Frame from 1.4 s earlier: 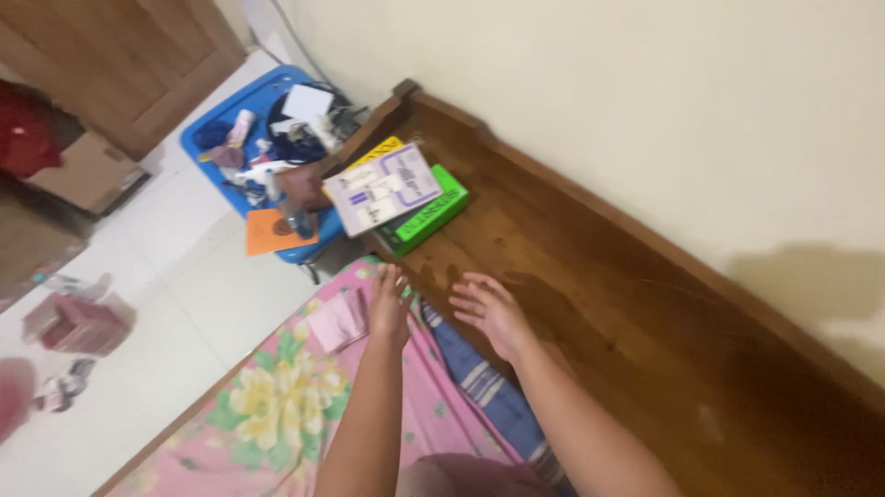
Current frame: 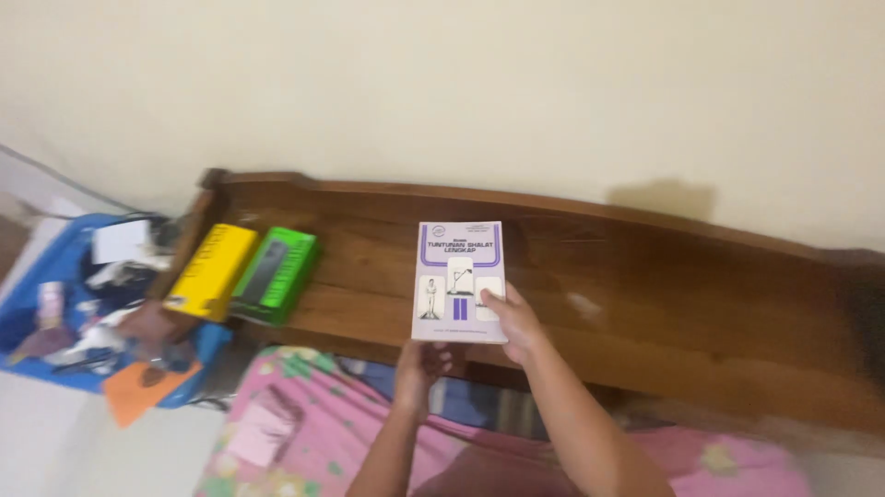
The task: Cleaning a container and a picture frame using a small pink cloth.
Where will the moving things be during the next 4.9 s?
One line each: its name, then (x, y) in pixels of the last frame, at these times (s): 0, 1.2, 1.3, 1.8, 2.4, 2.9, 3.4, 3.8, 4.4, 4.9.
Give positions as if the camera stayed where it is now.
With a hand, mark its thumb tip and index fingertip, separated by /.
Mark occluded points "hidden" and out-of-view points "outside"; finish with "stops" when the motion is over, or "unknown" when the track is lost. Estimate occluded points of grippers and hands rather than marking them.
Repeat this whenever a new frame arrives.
purple and white book: (459, 280) (659, 264) (673, 271) (873, 313) outside outside outside stops
left hand: (425, 334)/(439, 334) (616, 288)/(617, 276) (630, 293)/(629, 284) (815, 340)/(795, 325) (878, 331)/(852, 317) outside/(839, 302) (697, 267)/(671, 247) (500, 310)/(484, 291) (469, 296)/(467, 283) (324, 305)/(330, 305)
right hand: (484, 291)/(479, 281) (683, 293)/(678, 279) (695, 304)/(686, 288) (882, 350)/outside outside outside (779, 274)/(771, 261) (644, 263)/(632, 254) (579, 272)/(571, 264) (432, 252)/(435, 245)

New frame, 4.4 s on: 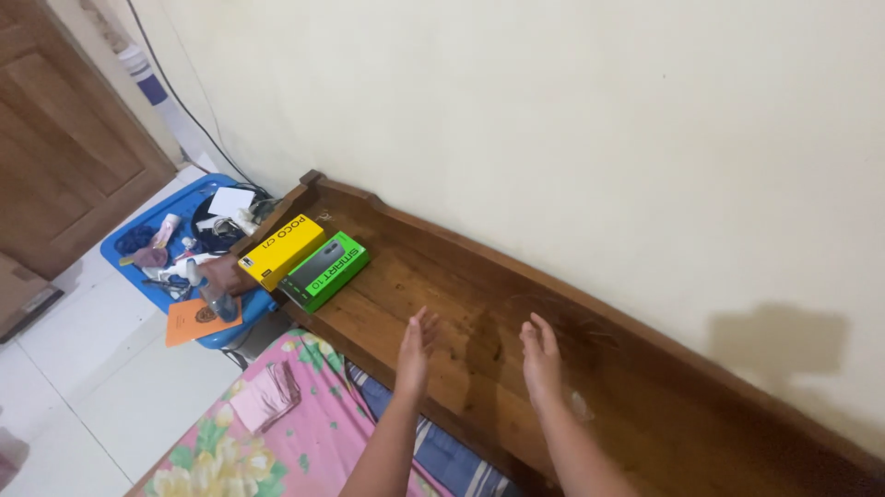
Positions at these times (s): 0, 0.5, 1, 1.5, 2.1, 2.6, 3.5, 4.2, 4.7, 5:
green Smart 10 phone box: (325, 271) (325, 271) (325, 271) (300, 267) (354, 266) (568, 328) (610, 341) (693, 368) outside outside
left hand: (411, 319)/(424, 307) (298, 295)/(310, 297) (275, 287)/(283, 295) (284, 284)/(284, 294) (344, 287)/(343, 289) (498, 328)/(512, 333) (590, 338)/(583, 337) (669, 365)/(659, 356) outside/(859, 450) outside
right hand: (527, 324)/(531, 314) (399, 269)/(411, 264) (328, 276)/(341, 272) (334, 289)/(342, 287) (358, 277)/(385, 284) (567, 339)/(596, 335) (637, 367)/(648, 353) (711, 408)/(729, 397) outside outside

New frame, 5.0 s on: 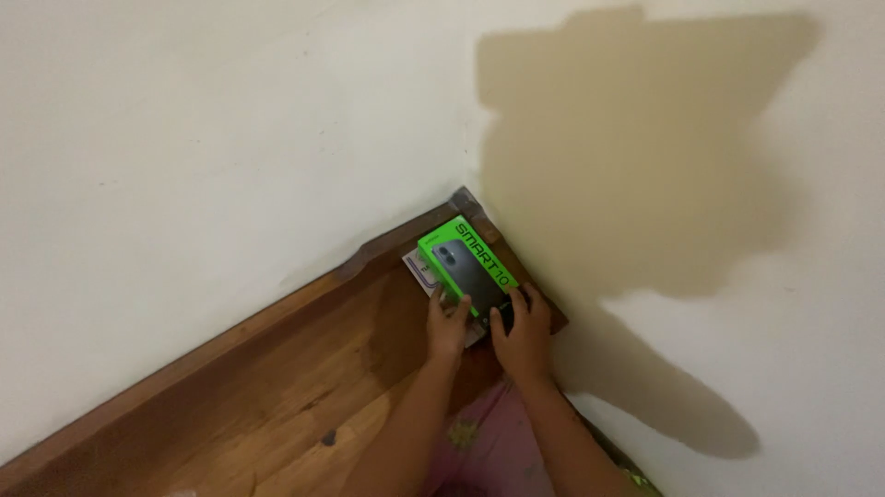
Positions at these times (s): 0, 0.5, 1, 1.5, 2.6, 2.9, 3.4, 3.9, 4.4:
green Smart 10 phone box: (469, 268) (476, 268) (429, 242) stops
left hand: (468, 296)/(442, 284) (458, 283)/(470, 279) (323, 360)/(327, 336) outside outside outside outside outside outside
right hand: (494, 310)/(512, 285) (477, 322)/(512, 274) (395, 349)/(419, 304) outside/(170, 488) outside outside outside outside outside/(81, 483)

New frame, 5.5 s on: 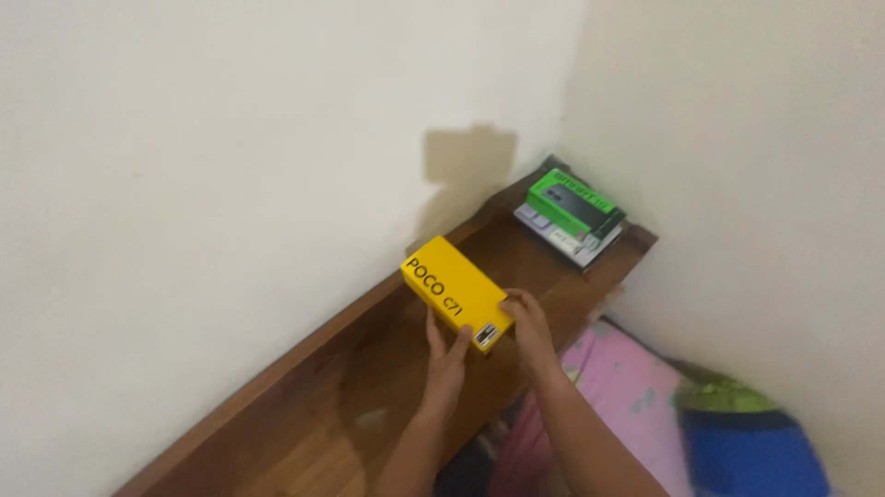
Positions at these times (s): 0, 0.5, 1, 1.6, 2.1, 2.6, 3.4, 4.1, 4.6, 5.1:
yellow Poco C71 phone box: (458, 291) (608, 189) (607, 179) (618, 165) (650, 161) (609, 208) hidden hidden hidden hidden
left hand: (467, 328)/(433, 305) (627, 216)/(590, 208) (634, 214)/(599, 204) (637, 204)/(601, 196) (578, 225)/(548, 221) (375, 473)/(328, 465) outside unknown
right hand: (506, 304)/(502, 294) (651, 197)/(646, 191) (650, 182)/(644, 179) (652, 175)/(647, 171) (672, 190)/(680, 176) (454, 341)/(445, 308) outside outside outside outside

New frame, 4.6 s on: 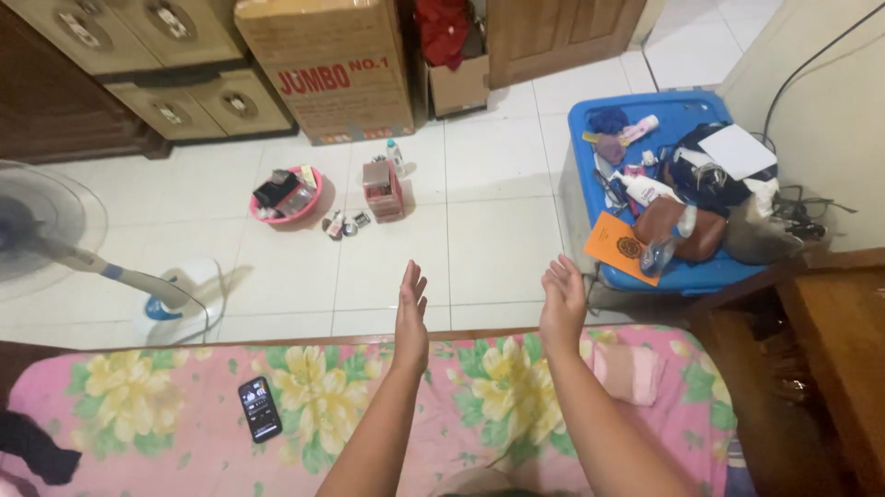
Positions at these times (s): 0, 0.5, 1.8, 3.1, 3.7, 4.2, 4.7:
clear container with red lid: (293, 202) (293, 202) (293, 202) (293, 202) (293, 202) (287, 208) (272, 184)
left hand: (402, 286)/(410, 263) (424, 221)/(429, 209) (378, 106)/(385, 105) (161, 241)/(175, 243) (250, 224)/(262, 231) (258, 209)/(267, 219) (250, 204)/(263, 217)
right hand: (549, 278)/(560, 257) (548, 207)/(552, 192) (485, 107)/(489, 95) (271, 162)/(273, 159) (298, 202)/(305, 209) (289, 208)/(296, 213) (285, 183)/(286, 183)

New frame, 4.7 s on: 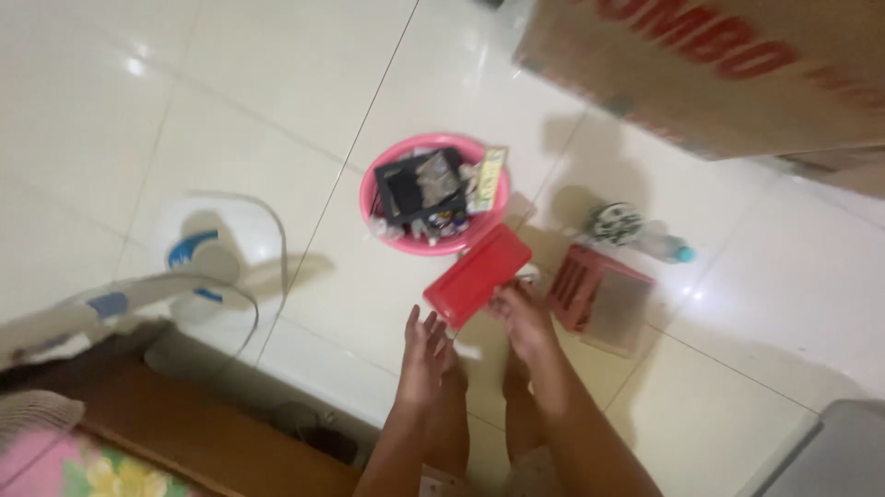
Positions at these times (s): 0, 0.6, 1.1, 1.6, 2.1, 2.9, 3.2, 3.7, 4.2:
clear container with red lid: (477, 276) outside outside outside outside outside outside outside outside
left hand: (416, 323)/(416, 313) outside outside outside outside outside outside outside outside
right hand: (500, 287)/(500, 283) outside outside outside outside outside outside outside outside

